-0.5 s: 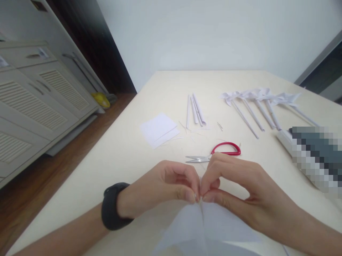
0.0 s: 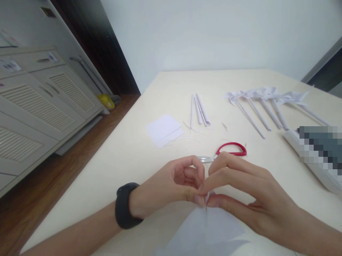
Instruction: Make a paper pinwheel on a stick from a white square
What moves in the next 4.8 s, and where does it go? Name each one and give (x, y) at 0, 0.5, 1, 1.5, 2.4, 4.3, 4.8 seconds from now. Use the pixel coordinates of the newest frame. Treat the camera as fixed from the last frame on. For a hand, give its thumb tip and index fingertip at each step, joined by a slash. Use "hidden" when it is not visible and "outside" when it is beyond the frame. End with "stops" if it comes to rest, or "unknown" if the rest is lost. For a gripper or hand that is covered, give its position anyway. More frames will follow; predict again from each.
white paper square with diagonal slits: (206, 235) (201, 237) (189, 226) (203, 231) (207, 235) (184, 213) (178, 206)
left hand: (210, 205)/(203, 182) (209, 196)/(203, 182) (203, 183)/(201, 184) (206, 191)/(207, 193) (208, 187)/(205, 190) (193, 168)/(193, 172) (190, 163)/(189, 167)
right hand: (212, 201)/(204, 202) (217, 192)/(211, 202) (215, 183)/(212, 184) (214, 183)/(213, 190) (212, 184)/(213, 190) (234, 164)/(237, 162) (222, 174)/(220, 161)

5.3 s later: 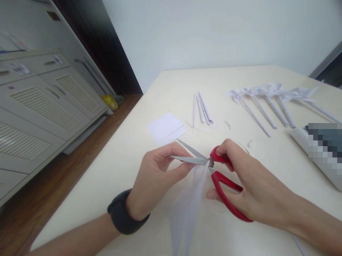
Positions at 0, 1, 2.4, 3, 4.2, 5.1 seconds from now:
white paper square with diagonal slits: (187, 206) (183, 204) (207, 202) (209, 207) (207, 210) (209, 181)
red-handled scissors: (215, 168) (220, 167) (233, 160) stops
left hand: (195, 162)/(194, 164) (195, 162)/(192, 165) (205, 165)/(201, 160) (206, 171)/(205, 157) (208, 171)/(206, 174) (203, 163)/(198, 165)
right hand: (210, 188)/(220, 166) (213, 177)/(230, 170) (219, 164)/(214, 160) (217, 171)/(211, 174) (213, 169)/(213, 172) (219, 160)/(217, 154)

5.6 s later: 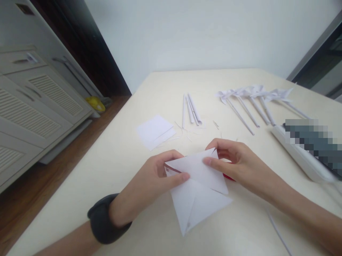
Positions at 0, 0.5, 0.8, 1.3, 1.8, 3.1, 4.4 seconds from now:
white paper square with diagonal slits: (198, 186) (200, 201) (197, 211) (199, 210) (198, 210) (199, 212) (196, 209)
left hand: (193, 173)/(190, 169) (195, 178)/(193, 176) (195, 174)/(194, 177) (194, 171)/(195, 175) (192, 173)/(194, 178) (194, 176)/(194, 182) (190, 179)/(193, 182)
right hand: (206, 159)/(208, 163) (201, 169)/(201, 171) (200, 172)/(199, 172) (205, 170)/(195, 172) (203, 173)/(196, 174) (202, 175)/(198, 176) (200, 177)/(200, 180)

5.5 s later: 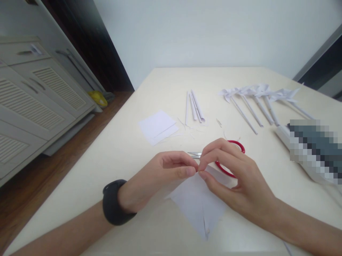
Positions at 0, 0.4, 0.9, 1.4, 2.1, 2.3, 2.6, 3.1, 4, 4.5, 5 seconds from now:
white paper square with diagonal slits: (200, 197) (205, 201) (206, 200) (206, 203) (207, 201) (207, 202) (207, 200) (206, 215) (201, 214) (200, 209) (199, 210)
left hand: (197, 169)/(198, 170) (199, 177)/(197, 175) (200, 179)/(195, 177) (201, 182)/(195, 183) (200, 181)/(195, 187) (197, 179)/(193, 185) (193, 174)/(189, 180) (198, 180)/(193, 185) (201, 187)/(198, 187) (201, 184)/(197, 185) (201, 181)/(193, 183)
right hand: (207, 173)/(201, 173) (205, 177)/(201, 176) (206, 178)/(201, 179) (205, 180)/(204, 174) (206, 182)/(207, 172) (207, 180)/(208, 168) (211, 167)/(211, 160) (205, 164)/(201, 173) (203, 186)/(203, 186) (207, 185)/(202, 185) (207, 183)/(202, 185)

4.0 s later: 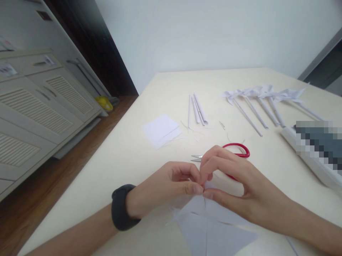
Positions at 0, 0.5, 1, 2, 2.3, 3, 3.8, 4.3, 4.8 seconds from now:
white paper square with diagonal slits: (207, 219) (206, 214) (204, 214) (197, 219) (199, 222) (194, 225) (193, 223) (181, 213) (168, 208)
left hand: (207, 191)/(203, 191) (206, 188)/(202, 189) (206, 185)/(198, 186) (201, 180)/(202, 187) (203, 185)/(203, 189) (197, 183)/(199, 185) (194, 181)/(199, 187) (196, 176)/(199, 180) (192, 167)/(192, 170)
right hand: (209, 190)/(208, 190) (212, 188)/(207, 189) (212, 187)/(207, 189) (209, 178)/(205, 183) (212, 182)/(206, 187) (210, 182)/(203, 183) (207, 179)/(207, 181) (206, 172)/(206, 175) (229, 157)/(225, 148)

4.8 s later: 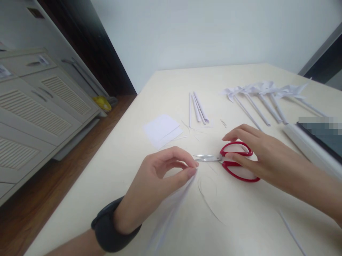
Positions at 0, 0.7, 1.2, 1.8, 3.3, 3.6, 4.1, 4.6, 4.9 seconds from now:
white paper square with diagonal slits: (172, 212) (173, 214) (166, 212) (167, 215) (175, 194) (179, 197) (175, 196) stops
red-handled scissors: (227, 159) (227, 160) (223, 152) (212, 165) (212, 168) stops
left hand: (196, 168)/(195, 171) (191, 167)/(194, 171) (189, 162)/(190, 168) (193, 167)/(196, 165) (187, 165)/(186, 166) stops
right hand: (233, 156)/(228, 147) (236, 161)/(230, 158) (236, 162)/(238, 156) (209, 174)/(226, 171) (218, 174)/(221, 163) (214, 173)/(227, 165) (217, 176)/(224, 165) (214, 174)/(225, 166) (215, 174)/(227, 169)

